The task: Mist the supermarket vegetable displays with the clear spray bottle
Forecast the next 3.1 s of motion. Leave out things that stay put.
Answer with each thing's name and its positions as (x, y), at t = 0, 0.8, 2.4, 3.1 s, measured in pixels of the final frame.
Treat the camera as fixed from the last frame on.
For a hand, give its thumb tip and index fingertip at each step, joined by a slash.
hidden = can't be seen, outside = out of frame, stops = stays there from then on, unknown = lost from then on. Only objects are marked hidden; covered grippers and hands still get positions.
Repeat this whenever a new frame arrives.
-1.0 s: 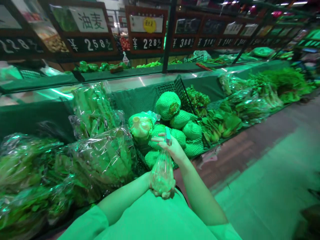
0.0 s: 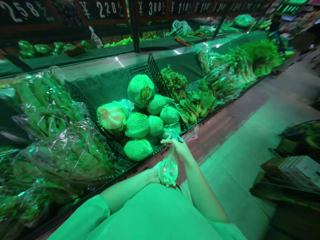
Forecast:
clear spray bottle: (170, 163) (172, 162) (186, 163) (189, 166)
left hand: (169, 163)/(177, 177) (172, 163)/(180, 174) (182, 165)/(189, 178) (187, 167)/(197, 179)
right hand: (172, 139)/(167, 135) (171, 139)/(167, 139) (191, 143)/(189, 143) (190, 145)/(187, 145)

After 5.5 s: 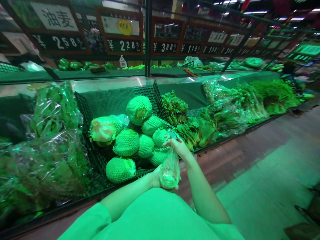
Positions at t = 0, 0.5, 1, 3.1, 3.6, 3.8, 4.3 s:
clear spray bottle: (170, 165) (157, 160) (151, 153) (142, 139) (156, 155) (172, 164) (200, 178)
left hand: (170, 165)/(177, 178) (160, 158)/(167, 169) (152, 151)/(162, 164) (141, 143)/(154, 140) (160, 158)/(168, 161) (173, 165)/(184, 177) (202, 181)/(209, 191)
right hand: (170, 141)/(167, 139) (154, 135)/(152, 134) (151, 128)/(148, 127) unknown

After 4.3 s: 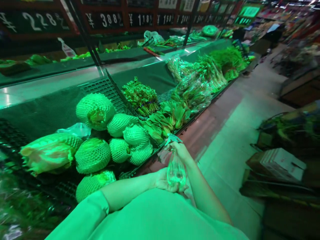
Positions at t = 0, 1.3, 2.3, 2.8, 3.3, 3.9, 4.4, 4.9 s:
clear spray bottle: (176, 167) (183, 152) (195, 146) (201, 147) (204, 149) (205, 147) (197, 138) (187, 130)
left hand: (179, 168)/(186, 176) (186, 153)/(194, 156) (197, 147)/(205, 152) (204, 149)/(209, 152) (208, 150)/(215, 152) (208, 147)/(216, 151) (200, 139)/(207, 141) (191, 131)/(197, 133)
right hand: (172, 144)/(167, 140) (171, 133)/(168, 134) (185, 129)/(183, 129) (190, 131)/(187, 132) (193, 133)/(189, 134) (194, 131)/(191, 132) (187, 123)/(183, 122) (178, 115)/(175, 115)

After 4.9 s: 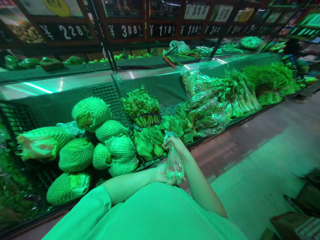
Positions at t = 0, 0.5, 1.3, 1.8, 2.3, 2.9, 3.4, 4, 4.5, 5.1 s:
clear spray bottle: (174, 161) (166, 154) (158, 148) (159, 144) (153, 136) (157, 160) (177, 176) (191, 182) (204, 182) (210, 168)
left hand: (178, 163)/(184, 170) (168, 156)/(173, 162) (155, 150)/(162, 158) (155, 147)/(162, 157) (148, 139)/(155, 147) (158, 158)/(167, 172) (177, 176)/(183, 191) (193, 187)/(200, 198) (205, 188)/(213, 195) (205, 176)/(215, 186)
right hand: (170, 139)/(166, 138) (162, 133)/(158, 131) (160, 126)/(156, 125) (163, 121)/(159, 121) (155, 114)/(152, 114) (157, 137)/(152, 131) (181, 152)/(178, 151) (190, 159)/(188, 158) (202, 158)/(200, 157) (212, 146)/(209, 146)

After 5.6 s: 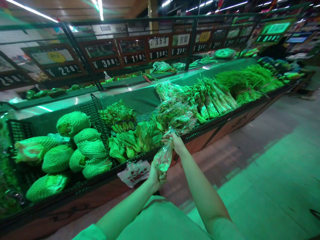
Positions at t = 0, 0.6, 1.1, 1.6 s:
clear spray bottle: (164, 155) (167, 159) (170, 160) (178, 150)
left hand: (158, 162)/(166, 169) (161, 165)/(167, 171) (164, 165)/(169, 172) (172, 153)/(177, 160)
right hand: (170, 135)/(167, 133) (172, 141)/(170, 140) (178, 144)/(176, 141) (189, 134)/(187, 131)

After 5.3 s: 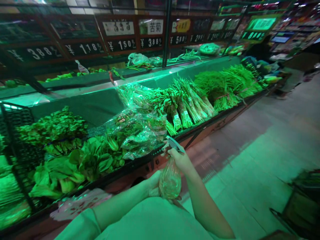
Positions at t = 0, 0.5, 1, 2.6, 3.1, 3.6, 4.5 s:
clear spray bottle: (170, 176) (176, 177) (175, 175) (185, 130) (194, 129) (190, 121) (174, 115)
right hand: (171, 150)/(167, 142) (174, 151)/(170, 148) (173, 148)/(169, 145) (176, 115)/(174, 115) (183, 118)/(182, 120) (180, 108)/(177, 109) (170, 98)/(166, 96)

